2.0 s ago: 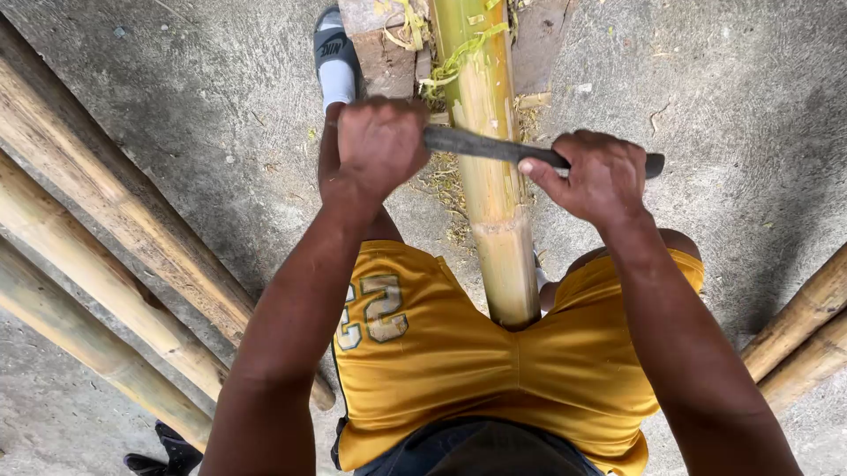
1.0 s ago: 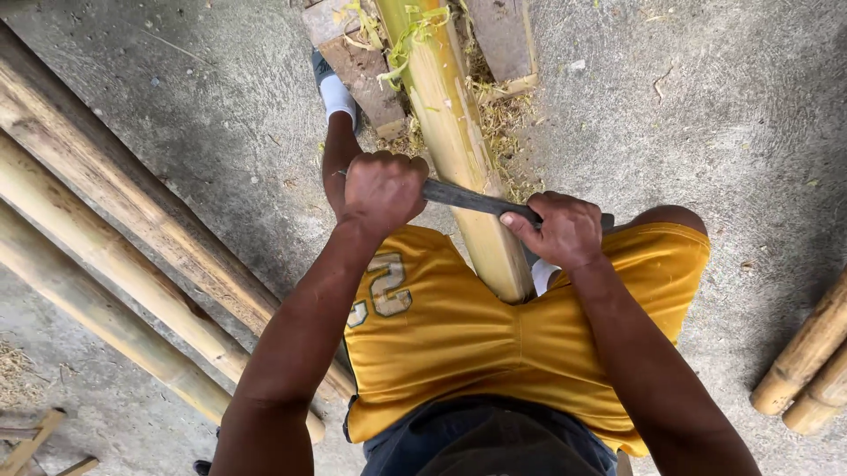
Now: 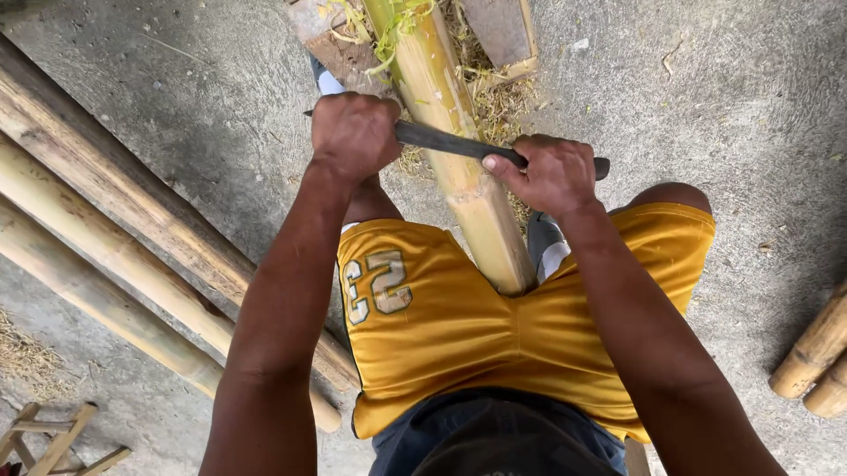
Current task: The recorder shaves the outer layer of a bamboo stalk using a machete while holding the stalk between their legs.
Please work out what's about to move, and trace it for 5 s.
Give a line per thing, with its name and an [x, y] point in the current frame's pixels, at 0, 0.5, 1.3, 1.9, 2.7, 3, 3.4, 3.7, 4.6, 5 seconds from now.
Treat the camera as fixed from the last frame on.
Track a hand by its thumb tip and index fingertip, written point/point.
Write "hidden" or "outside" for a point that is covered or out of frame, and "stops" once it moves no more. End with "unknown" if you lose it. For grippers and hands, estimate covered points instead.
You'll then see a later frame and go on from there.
dark machete with black handle: [458, 144] [425, 29] [471, 144] [443, 45] [481, 163] [488, 156] [478, 174] [475, 155] [472, 123] [477, 100]
left hand: [391, 129]/[385, 137] [345, 31]/[340, 23] [418, 161]/[396, 153] [395, 70]/[358, 66] [434, 186]/[405, 183] [440, 176]/[411, 177] [440, 191]/[414, 184] [441, 167]/[412, 161] [424, 142]/[395, 143] [418, 127]/[388, 135]
right hand: [486, 168]/[523, 174] [457, 51]/[501, 58] [498, 142]/[519, 140] [443, 53]/[474, 50] [477, 171]/[504, 166] [484, 166]/[518, 166] [486, 174]/[517, 176] [488, 157]/[522, 165] [469, 133]/[511, 138] [463, 109]/[516, 110]

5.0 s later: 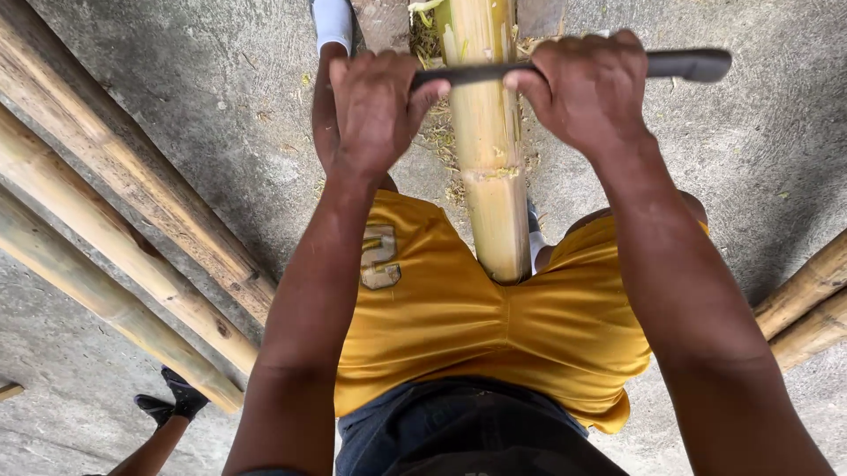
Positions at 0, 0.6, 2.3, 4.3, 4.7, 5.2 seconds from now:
dark machete with black handle: [519, 70] [506, 74] outside outside [495, 89] [513, 187]
left hand: [450, 87]/[411, 89] [431, 100]/[399, 98] outside [434, 15]/outside [449, 102]/[415, 78] [468, 196]/[442, 186]
right hand: [503, 76]/[555, 89] [480, 85]/[528, 86] outside [507, 15]/[523, 9] [494, 98]/[525, 99] [514, 191]/[541, 192]

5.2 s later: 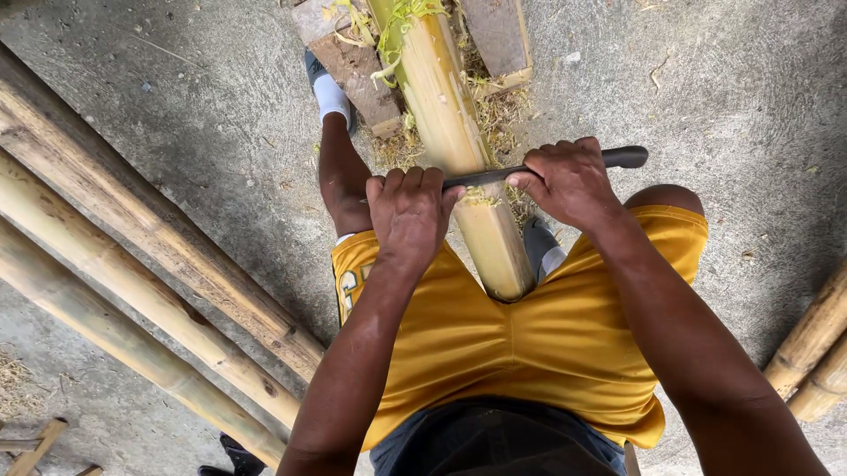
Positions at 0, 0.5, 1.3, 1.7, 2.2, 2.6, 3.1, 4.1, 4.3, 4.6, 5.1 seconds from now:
dark machete with black handle: [503, 175] [451, 6] [492, 146] [482, 113] [499, 160] [480, 114] [499, 176] [487, 147] [500, 185] [492, 152] [490, 149]
left hand: [459, 188]/[434, 183] [403, 4]/[386, 16] [462, 157]/[436, 145] [446, 124]/[424, 116] [468, 178]/[443, 171] [437, 130]/[412, 121] [456, 197]/[430, 196] [433, 170]/[406, 178] [449, 209]/[426, 211] [442, 174]/[415, 180] [449, 164]/[422, 159]
right hand: [506, 179]/[535, 177] [474, 6]/[497, 8] [501, 151]/[531, 159] [499, 117]/[531, 127] [520, 168]/[546, 176] [488, 127]/[516, 133] [502, 184]/[528, 185] [484, 155]/[509, 151] [501, 193]/[529, 188] [491, 163]/[522, 161] [501, 157]/[533, 160]

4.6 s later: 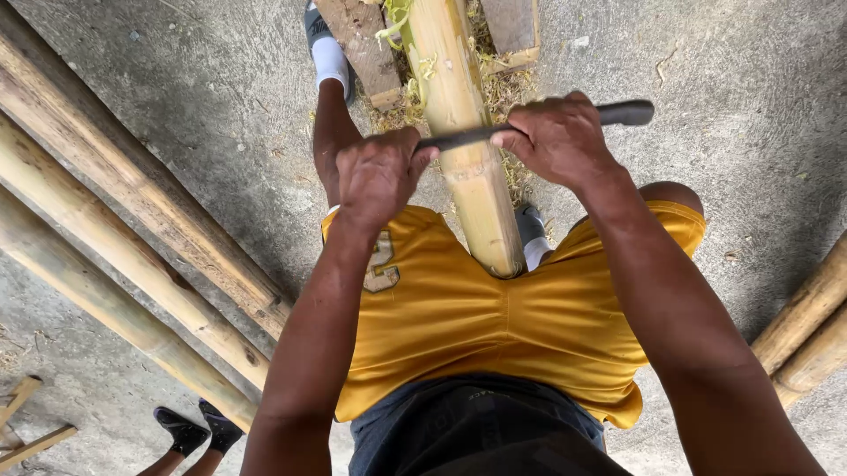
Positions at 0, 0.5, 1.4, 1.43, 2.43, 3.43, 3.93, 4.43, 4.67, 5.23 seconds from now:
dark machete with black handle: [492, 132] [490, 129] [482, 85] [484, 83] outside outside [493, 150] [463, 9] [477, 85] [509, 209]
left hand: [440, 152]/[412, 157] [448, 142]/[421, 135] [417, 115]/[395, 122] [418, 120]/[397, 128] unknown
right hand: [491, 144]/[522, 144] [500, 139]/[533, 144] [469, 94]/[506, 91] [468, 98]/[507, 96] [497, 6]/outside outside [490, 149]/[525, 151] [460, 26]/[488, 16] [465, 96]/[502, 90] [503, 217]/[532, 212]

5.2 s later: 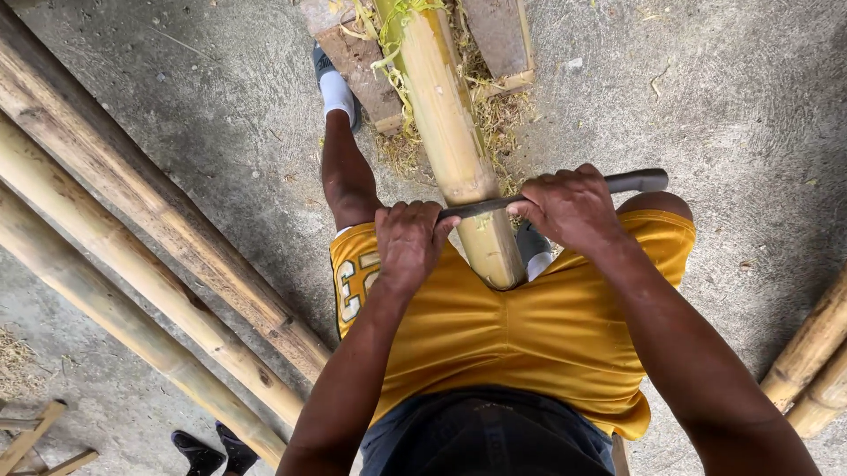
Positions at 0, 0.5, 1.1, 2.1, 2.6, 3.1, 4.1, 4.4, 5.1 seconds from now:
dark machete with black handle: [513, 201] [468, 137] [542, 82] [471, 196] [465, 190] [451, 176] [407, 58] [434, 170] [432, 145]
partly shaved green bamboo stalk: [450, 139] [450, 139] [422, 148] [431, 153] [430, 142] stops
left hand: [457, 218]/[435, 218] [425, 137]/[405, 111] [485, 221]/[434, 207] [467, 246]/[427, 232] [381, 180]/[375, 154] [373, 160]/[366, 163] [309, 45]/[301, 48] [339, 143]/[329, 159] [347, 136]/[334, 152]
right hand: [508, 208]/[536, 203] [481, 146]/[503, 148] [557, 143]/[551, 143] [464, 209]/[488, 198] [475, 212]/[493, 190] [507, 186]/[514, 185] [479, 67]/[482, 59] [495, 154]/[499, 151] [503, 138]/[504, 137]

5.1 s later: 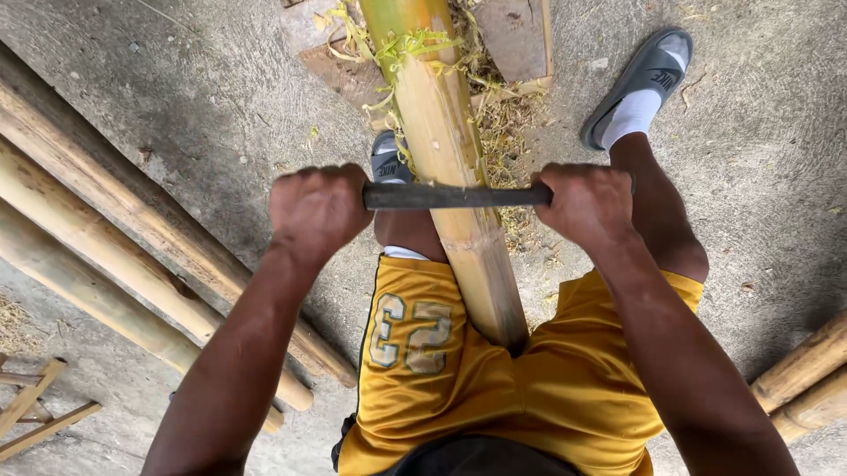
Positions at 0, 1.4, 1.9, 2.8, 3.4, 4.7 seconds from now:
dark machete with black handle: [457, 196] [458, 139] [489, 250] [472, 238] [465, 235] [456, 188]
left hand: [364, 185]/[348, 200] [368, 147]/[358, 147] [408, 260]/[404, 247] [417, 244]/[396, 233] [407, 227]/[394, 220] [396, 179]/[383, 166]
right hand: [537, 189]/[538, 187] [540, 137]/[544, 130] [545, 257]/[556, 243] [490, 250]/[510, 234] [489, 241]/[504, 233] [488, 204]/[504, 210]

